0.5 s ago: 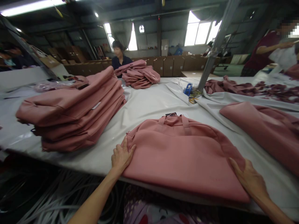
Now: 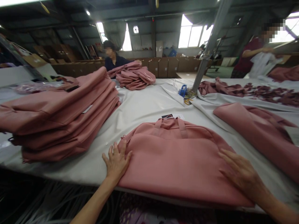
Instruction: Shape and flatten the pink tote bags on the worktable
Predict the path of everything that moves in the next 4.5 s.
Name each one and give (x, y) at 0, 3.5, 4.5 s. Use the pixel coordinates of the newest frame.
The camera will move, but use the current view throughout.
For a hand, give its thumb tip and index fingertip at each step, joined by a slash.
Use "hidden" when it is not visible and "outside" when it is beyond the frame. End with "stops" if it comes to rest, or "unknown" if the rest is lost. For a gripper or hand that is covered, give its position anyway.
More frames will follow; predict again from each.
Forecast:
pink tote bag: (180, 162) (167, 147) (170, 153)
black and white hang tags: (168, 117) (178, 145) (158, 162)
left hand: (129, 152)/(124, 141) (174, 162)/(174, 141) (145, 159)/(147, 164)
right hand: (221, 170)/(216, 155) (170, 152)/(166, 144) (187, 156)/(186, 149)

